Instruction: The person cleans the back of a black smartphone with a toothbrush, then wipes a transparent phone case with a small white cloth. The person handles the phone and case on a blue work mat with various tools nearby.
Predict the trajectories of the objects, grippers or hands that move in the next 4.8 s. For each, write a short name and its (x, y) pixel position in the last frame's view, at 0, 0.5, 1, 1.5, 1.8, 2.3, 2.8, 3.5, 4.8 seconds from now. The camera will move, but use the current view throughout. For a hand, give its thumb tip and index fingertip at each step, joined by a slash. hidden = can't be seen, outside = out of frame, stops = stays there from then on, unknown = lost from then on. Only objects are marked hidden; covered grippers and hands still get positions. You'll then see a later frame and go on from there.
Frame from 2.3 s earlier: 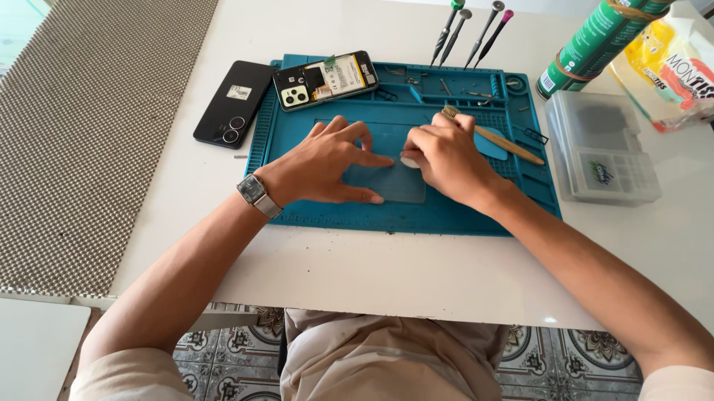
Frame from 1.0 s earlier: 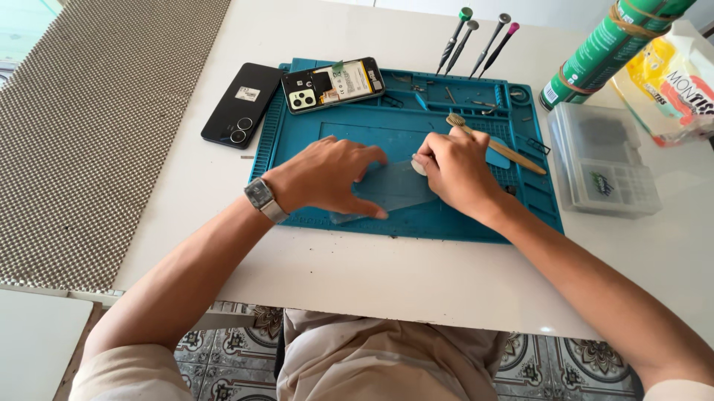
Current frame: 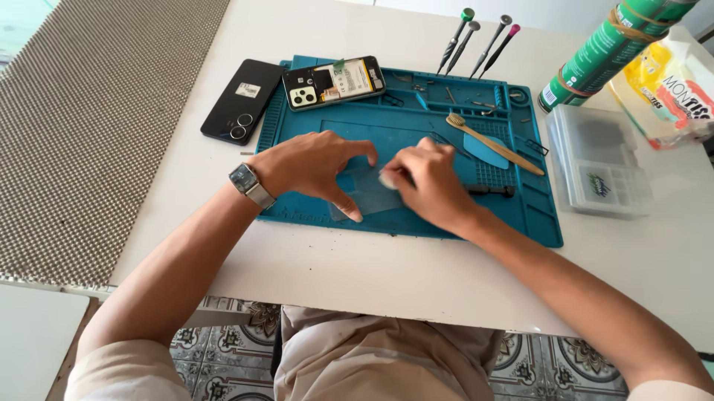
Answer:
transparent phone case: (379, 189) (379, 190) (379, 190) (378, 190) (378, 192) (383, 187) (380, 182) (385, 198) (395, 181)
small white cloth: (387, 179) (392, 172) (384, 181) (407, 180) (402, 181) (397, 184) (386, 193) (429, 136) (405, 161)
left hand: (354, 224)/(370, 165) (355, 228)/(368, 170) (355, 226)/(368, 171) (354, 226)/(368, 170) (354, 227)/(368, 171) (355, 213)/(365, 159) (357, 195)/(357, 151) (365, 228)/(364, 181) (405, 208)/(381, 168)
right hand: (384, 178)/(389, 177) (383, 173)/(391, 175) (381, 177)/(389, 177) (400, 179)/(406, 179) (397, 181)/(404, 181) (389, 178)/(397, 180) (385, 192)/(391, 195) (431, 126)/(432, 121) (406, 152)/(409, 154)

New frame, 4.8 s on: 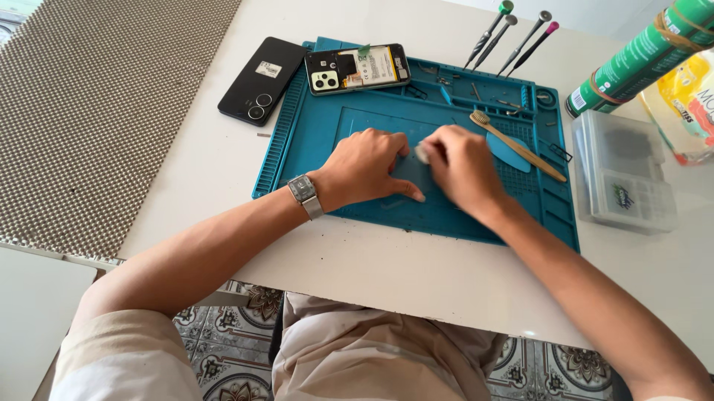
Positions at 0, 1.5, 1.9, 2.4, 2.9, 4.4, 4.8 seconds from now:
transparent phone case: (411, 174) (421, 166) (414, 167) (413, 168) (421, 166) stops
small white cloth: (423, 154) hidden hidden (390, 155) hidden (470, 130) (481, 120)
left hand: (419, 202)/(397, 160) (396, 211)/(379, 155) (396, 210)/(378, 155) (395, 213)/(377, 144) (397, 210)/(395, 164) (381, 205)/(389, 149) (389, 201)/(364, 174)
right hand: (424, 145)/(427, 147) (399, 175)/(392, 170) (403, 172)/(395, 166) (403, 169)/(395, 162) (451, 131)/(449, 128) (473, 118)/(478, 121) (485, 109)/(490, 114)

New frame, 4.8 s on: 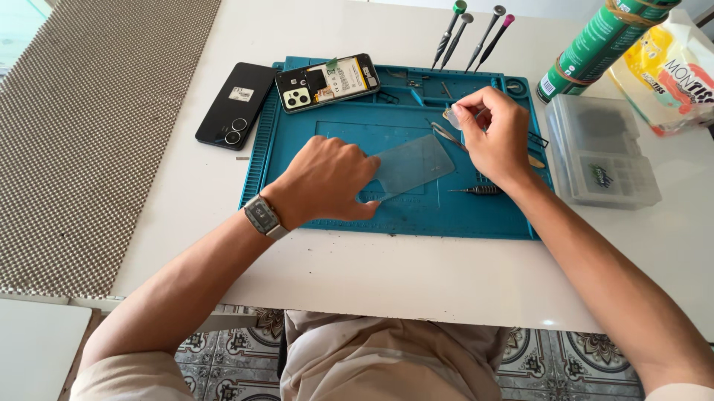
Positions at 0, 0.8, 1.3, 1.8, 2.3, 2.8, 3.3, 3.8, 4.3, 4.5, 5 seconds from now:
transparent phone case: (402, 168) (364, 110) (368, 113) (370, 171) (384, 143) (372, 133) (373, 134) (372, 136) (381, 111) (361, 111) (379, 154)
small white cloth: (453, 116) (435, 120) (442, 117) (443, 118) (441, 120) (440, 121) (439, 123) (439, 122) (437, 121) (415, 141) (419, 139)
left hand: (371, 205)/(344, 181) (330, 102)/(347, 99) (342, 113)/(348, 111) (337, 154)/(344, 149) (356, 144)/(366, 144) (353, 130)/(360, 113) (354, 129)/(363, 109) (356, 131)/(365, 112) (338, 101)/(344, 60) (350, 103)/(351, 63) (393, 153)/(402, 142)
right hand: (455, 105)/(461, 110) (440, 121)/(440, 118) (444, 117)/(445, 115) (445, 117)/(446, 116) (448, 116)/(449, 114) (445, 119)/(445, 117) (442, 116)/(441, 116) (442, 117)/(440, 114) (442, 116)/(441, 124) (423, 136)/(418, 144) (423, 143)/(425, 146)

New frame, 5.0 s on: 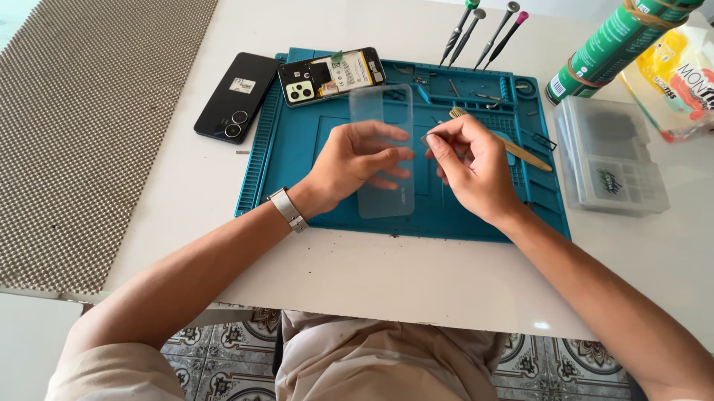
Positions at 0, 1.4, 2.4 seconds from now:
small white cloth: (426, 137) (421, 143) (414, 165)
right hand: (430, 141)/(431, 144) (418, 152)/(418, 156) (412, 174)/(417, 178)

